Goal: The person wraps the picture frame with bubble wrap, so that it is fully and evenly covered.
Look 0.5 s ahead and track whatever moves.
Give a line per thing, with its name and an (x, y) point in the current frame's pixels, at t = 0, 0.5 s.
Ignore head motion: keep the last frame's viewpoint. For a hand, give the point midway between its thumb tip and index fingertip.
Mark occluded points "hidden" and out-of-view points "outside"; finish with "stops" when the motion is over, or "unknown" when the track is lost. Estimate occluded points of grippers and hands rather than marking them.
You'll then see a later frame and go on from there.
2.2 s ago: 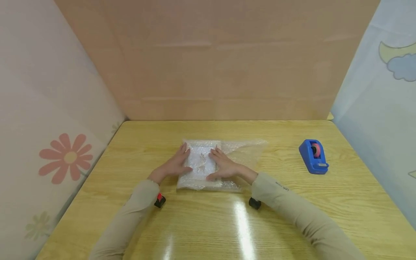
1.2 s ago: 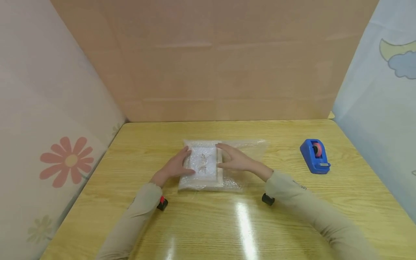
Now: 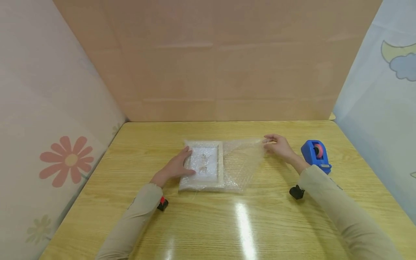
right hand: (269, 141) (258, 131)

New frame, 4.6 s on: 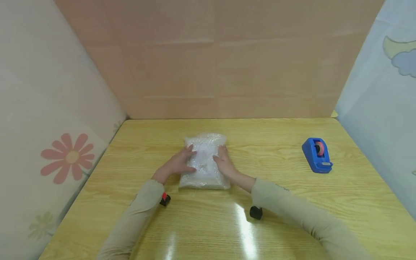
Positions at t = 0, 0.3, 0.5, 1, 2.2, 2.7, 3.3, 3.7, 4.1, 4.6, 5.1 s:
right hand: (220, 149) (221, 154) (217, 154) (213, 153) (214, 159) (214, 157) (244, 147) (286, 143) (322, 149) (334, 163) (332, 165)

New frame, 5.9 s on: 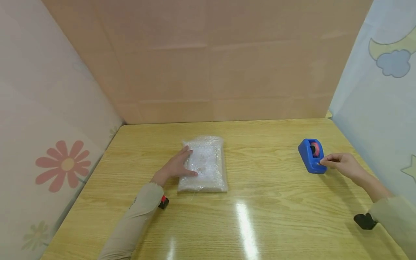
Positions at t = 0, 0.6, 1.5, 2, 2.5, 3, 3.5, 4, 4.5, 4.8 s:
strip of clear tape: hidden (323, 158) (323, 176) (323, 178) (321, 176) (320, 175) (320, 171) (322, 172) (295, 160) (259, 152)
right hand: (328, 164) (332, 162) (331, 187) (333, 187) unknown

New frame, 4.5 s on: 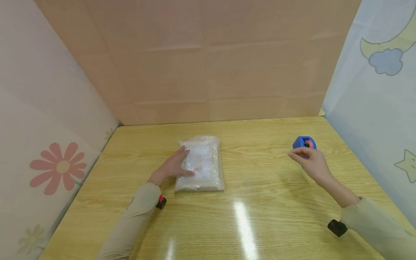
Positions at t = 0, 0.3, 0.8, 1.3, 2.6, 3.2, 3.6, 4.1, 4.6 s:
strip of clear tape: (289, 157) (254, 151) (208, 152) (190, 156) (195, 159) (196, 160) (196, 160) (195, 160) hidden
right hand: (294, 156) (258, 147) (211, 148) (192, 152) (198, 157) (201, 160) (203, 159) (198, 161) (195, 164)

